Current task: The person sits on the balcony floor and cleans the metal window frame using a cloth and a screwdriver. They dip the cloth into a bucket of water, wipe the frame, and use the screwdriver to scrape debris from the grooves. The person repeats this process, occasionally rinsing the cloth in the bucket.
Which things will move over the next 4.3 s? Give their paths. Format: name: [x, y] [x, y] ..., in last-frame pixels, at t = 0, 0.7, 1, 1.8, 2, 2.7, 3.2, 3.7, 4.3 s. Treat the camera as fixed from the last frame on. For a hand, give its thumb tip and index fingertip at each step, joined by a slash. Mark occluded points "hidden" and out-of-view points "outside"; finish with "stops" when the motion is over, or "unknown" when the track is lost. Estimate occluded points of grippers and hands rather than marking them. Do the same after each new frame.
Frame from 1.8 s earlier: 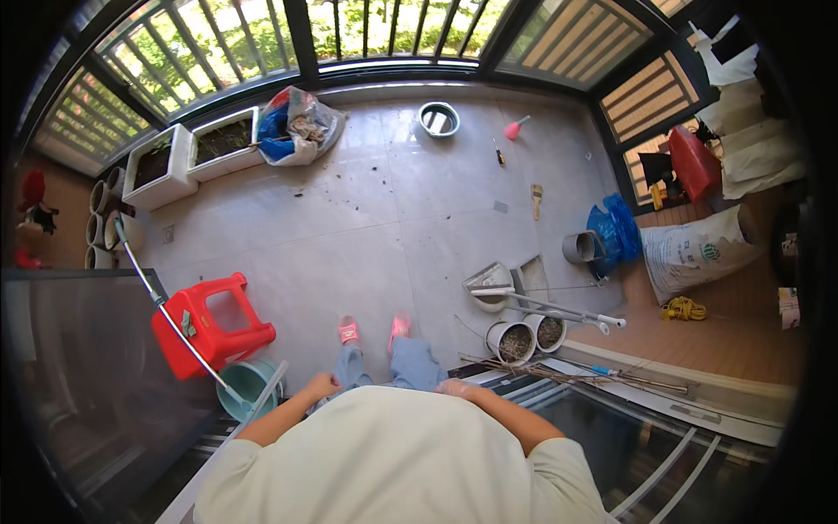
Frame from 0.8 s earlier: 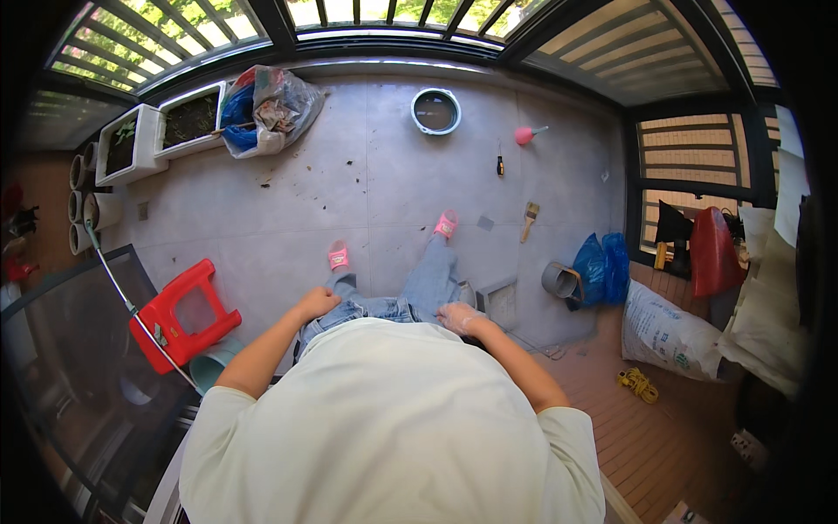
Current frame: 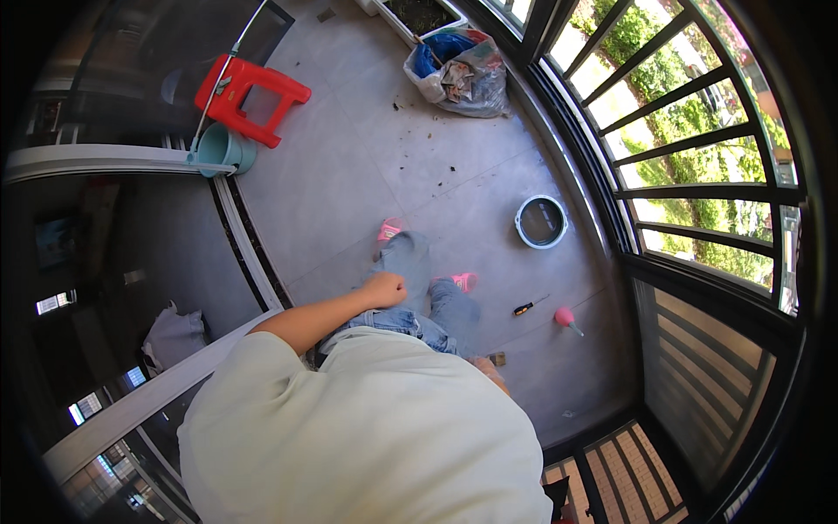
gray-green cloth: [223, 86] [223, 86] [230, 75] [317, 104] [387, 175] [523, 200] [573, 209] [581, 220] [577, 228]
left hand: [402, 291]/[399, 291] [234, 140]/[235, 134] [233, 90]/[227, 79] [299, 108]/[305, 108] [367, 177]/[374, 179] [496, 200]/[498, 201] [555, 201]/[559, 202] [570, 221]/[565, 223] [570, 223]/[564, 230]
right hand: [458, 368]/[457, 364] [385, 292]/[391, 302] [353, 283]/[360, 292] [349, 299]/[348, 301] [395, 244]/[408, 227] [521, 221]/[520, 217] [571, 230]/[572, 227] [564, 277]/[565, 278] [512, 318]/[512, 320]

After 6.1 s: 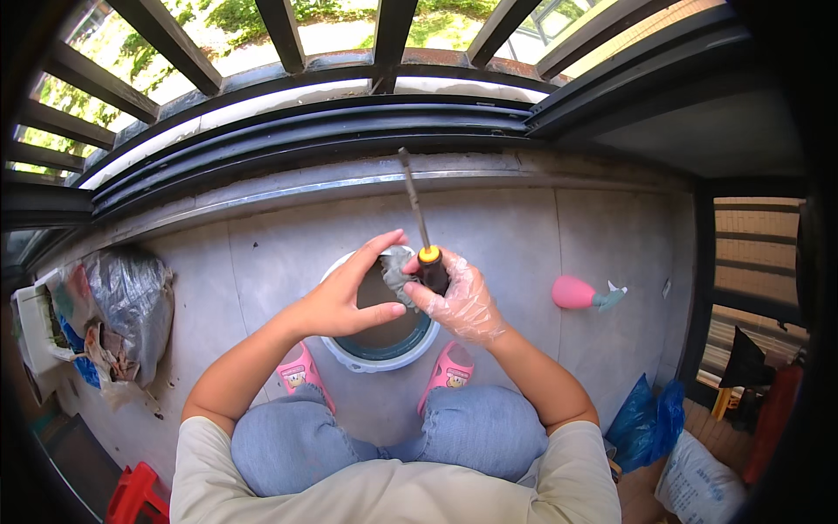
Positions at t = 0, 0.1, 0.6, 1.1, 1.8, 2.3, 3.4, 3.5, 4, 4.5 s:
gray-green cloth: [399, 275] [390, 283] [425, 227] [490, 118] [478, 122] [478, 120] [486, 121] stops
screwdriver with black and yellow handle: [427, 249] [427, 251] [506, 190] [537, 126] [557, 163] [563, 139] [550, 107] [549, 116] [566, 208] [560, 245]
left hand: [398, 310]/[403, 260] [394, 296]/[397, 275] [396, 249]/[390, 253] [465, 125]/[475, 106] [503, 160]/[514, 148] [501, 157]/[514, 136] [487, 136]/[495, 130] [492, 148]/[502, 140] [537, 156]/[547, 105] [552, 170]/[559, 105]
right hand: [406, 287]/[407, 270] [412, 282]/[410, 266] [474, 218]/[478, 207] [530, 155]/[542, 141] [555, 206]/[560, 185] [568, 177]/[567, 166] [565, 155]/[570, 140] [555, 175]/[563, 155] [565, 264]/[579, 238] [570, 289]/[580, 275]

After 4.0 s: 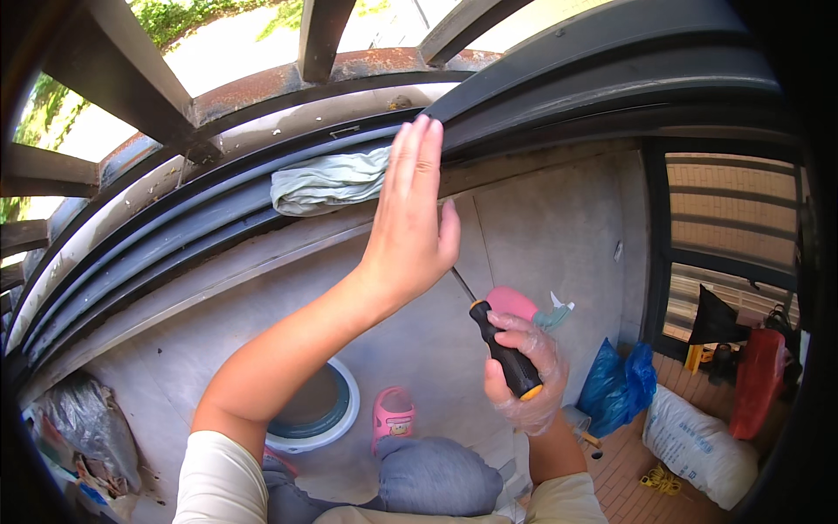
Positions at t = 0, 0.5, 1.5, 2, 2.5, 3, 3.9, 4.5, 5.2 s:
gray-green cloth: [337, 182] [337, 182] [329, 182] [333, 183] [331, 189] [284, 210] [287, 204] [288, 208] [235, 241]
screwdriver with black and yellow handle: [479, 308] [479, 334] [432, 218] [427, 191] [429, 166] [390, 196] [412, 222] [431, 185] [371, 202]
left hand: [435, 200]/[441, 122] [460, 215]/[463, 118] [370, 196]/[396, 161] [386, 193]/[401, 167] [359, 191]/[376, 170] [309, 215]/[324, 191] [307, 218]/[322, 189] [294, 210]/[314, 189] [235, 241]/[256, 212]
right hand: [485, 363]/[502, 336] [497, 374]/[510, 354] [439, 268]/[448, 241] [435, 223]/[447, 191] [423, 153]/[427, 140] [404, 189]/[395, 178] [449, 274]/[455, 233] [472, 208]/[444, 172] [412, 218]/[377, 189]

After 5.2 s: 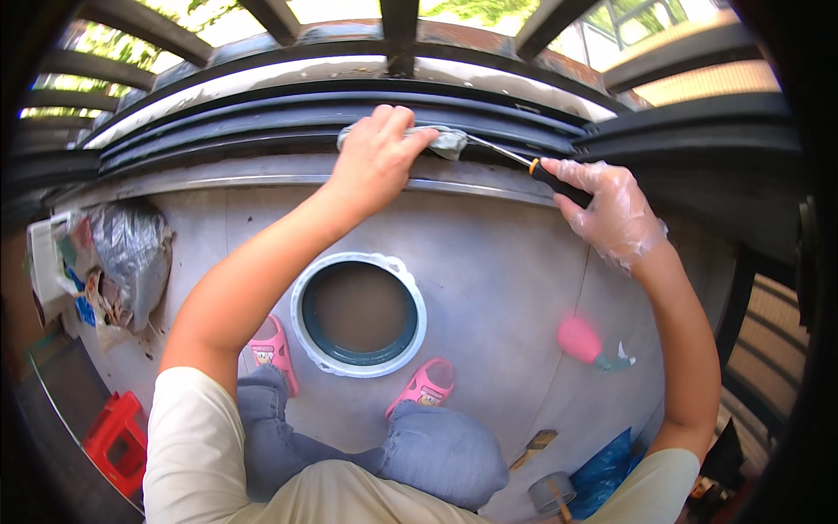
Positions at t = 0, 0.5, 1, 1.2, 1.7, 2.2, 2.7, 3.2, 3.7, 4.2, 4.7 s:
gray-green cloth: [412, 140] [299, 138] [218, 147] [210, 151] [217, 144] [218, 148] [174, 158] [139, 167] [120, 172] stops
screwdriver with black and yellow handle: [536, 168] [395, 142] [276, 145] [274, 143] [259, 147] [246, 148] [191, 157] [152, 164] [132, 171] stops
left hand: [400, 147]/[432, 132] [279, 151]/[305, 130] [201, 164]/[206, 138] [194, 169]/[189, 144] [216, 157]/[218, 142] [215, 158]/[216, 145] [170, 165]/[169, 154] [138, 172]/[135, 165] [120, 174]/[117, 169] [118, 172]/[114, 168] [105, 179]/[105, 166]
right hand: [561, 197]/[545, 160] [429, 168]/[403, 133] [297, 166]/[285, 139] [295, 169]/[281, 137] [274, 169]/[268, 136] [257, 169]/[253, 138] [201, 174]/[194, 151] [159, 177]/[158, 158] [140, 181]/[137, 167] [137, 180]/[137, 165] [134, 175]/[135, 160]

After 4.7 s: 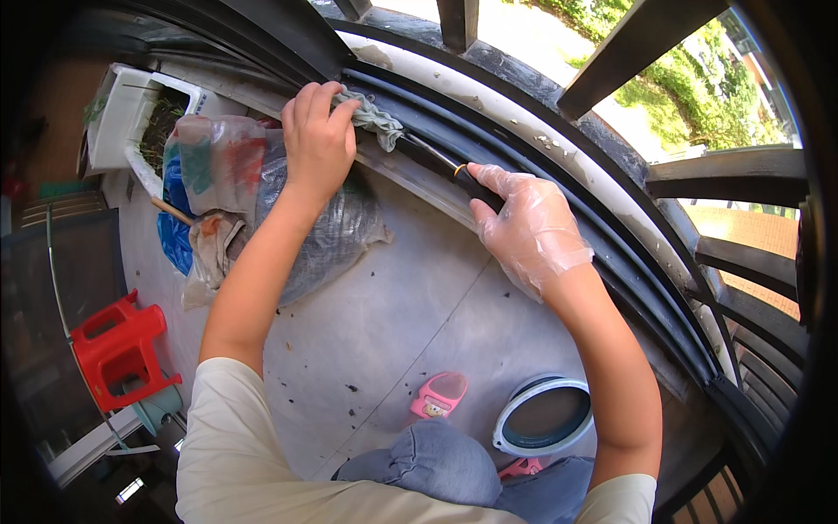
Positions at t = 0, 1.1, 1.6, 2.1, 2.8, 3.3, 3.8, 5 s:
screwdriver with black and yellow handle: [461, 172] [377, 119] [373, 113] [373, 101] [366, 99] [391, 117] [388, 107] [385, 120]
left hand: [343, 115]/[354, 98] [343, 111]/[330, 102] [344, 122]/[330, 104] [343, 114]/[334, 103] [347, 118]/[334, 111] [372, 131]/[364, 123] [352, 129]/[347, 127] [343, 109]/[330, 102]
right hand: [481, 206]/[476, 172] [395, 144]/[395, 117] [400, 131]/[389, 111] [398, 115]/[387, 97] [391, 104]/[380, 91] [421, 135]/[429, 132] [411, 130]/[409, 108] [410, 140]/[401, 117]

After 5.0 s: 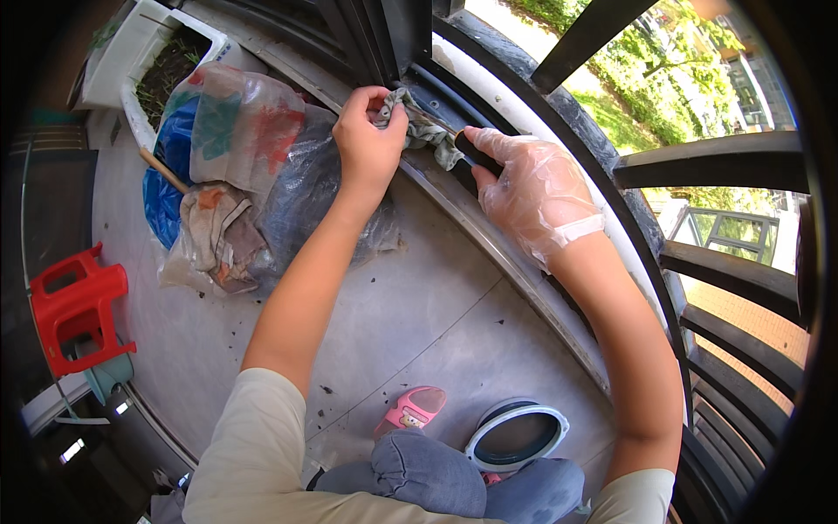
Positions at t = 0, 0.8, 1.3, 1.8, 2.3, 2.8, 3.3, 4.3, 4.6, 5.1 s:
gray-green cloth: [419, 127] [423, 129] [417, 128] [414, 118] [418, 126] [423, 121] [423, 128] [417, 123] [445, 140] [439, 141]
screwdriver with black and yellow handle: [461, 138] [461, 132] [443, 131] [438, 131] [461, 144] [447, 125] [467, 140] [437, 124] [472, 146] [457, 154]
left hand: [397, 105]/[384, 93] [395, 113]/[392, 95] [394, 114]/[385, 104] [396, 106]/[388, 99] [392, 107]/[382, 100] [401, 107]/[401, 93] [394, 109]/[385, 103] [395, 99]/[389, 88] [428, 123]/[428, 116] [422, 123]/[416, 112]
right hand: [484, 168]/[476, 139] [484, 161]/[477, 133] [469, 156]/[460, 137] [457, 164]/[449, 134] [491, 177]/[480, 150] [472, 154]/[471, 153] [494, 173]/[487, 144] [460, 159]/[462, 155] [493, 177]/[495, 176] [473, 192]/[475, 176]

